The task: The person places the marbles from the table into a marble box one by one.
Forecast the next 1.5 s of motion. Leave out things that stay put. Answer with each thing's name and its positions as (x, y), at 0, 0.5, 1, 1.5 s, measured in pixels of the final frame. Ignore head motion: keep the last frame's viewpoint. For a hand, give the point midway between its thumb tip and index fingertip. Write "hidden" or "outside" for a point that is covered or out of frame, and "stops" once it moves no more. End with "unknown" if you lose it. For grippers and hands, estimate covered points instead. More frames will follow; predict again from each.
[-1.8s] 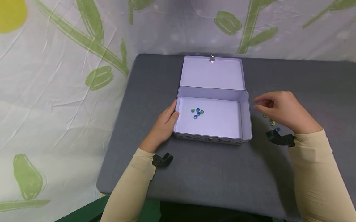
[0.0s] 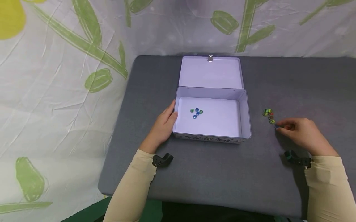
blue glass marble: (276, 126) (275, 122) (265, 111) (242, 98)
right hand: (272, 127) (270, 124) (260, 112) (239, 100)

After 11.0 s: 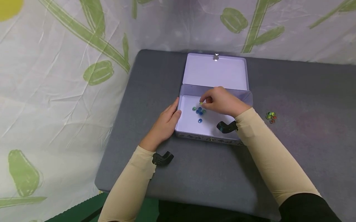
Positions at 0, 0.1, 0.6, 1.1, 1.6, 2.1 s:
yellow-green glass marble: (201, 104) (201, 105) (201, 108) (200, 108) (204, 113) (204, 113)
right hand: (199, 105) (198, 107) (198, 110) (198, 109) (198, 108) (204, 99)

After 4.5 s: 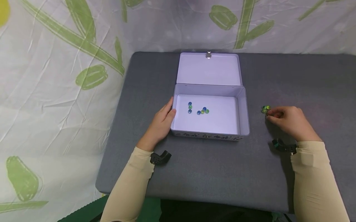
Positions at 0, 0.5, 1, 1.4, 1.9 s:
red glass marble: (267, 115) (264, 110) (255, 101) (249, 95) (229, 93)
right hand: (263, 116) (259, 112) (251, 103) (245, 97) (226, 96)

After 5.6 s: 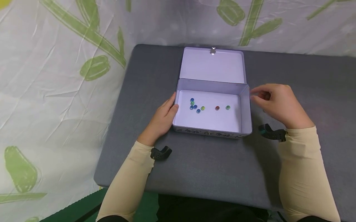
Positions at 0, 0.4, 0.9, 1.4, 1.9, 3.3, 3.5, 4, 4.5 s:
red glass marble: hidden hidden hidden (271, 111) (272, 111) (262, 102) (256, 97) (239, 90) (218, 89)
right hand: (248, 96) (261, 105) (265, 111) (266, 112) (268, 112) (258, 103) (252, 100) (236, 93) (215, 92)

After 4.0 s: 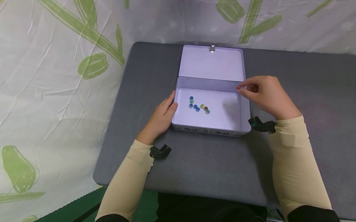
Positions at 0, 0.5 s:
red glass marble: (239, 88) (218, 87)
right hand: (236, 91) (214, 91)

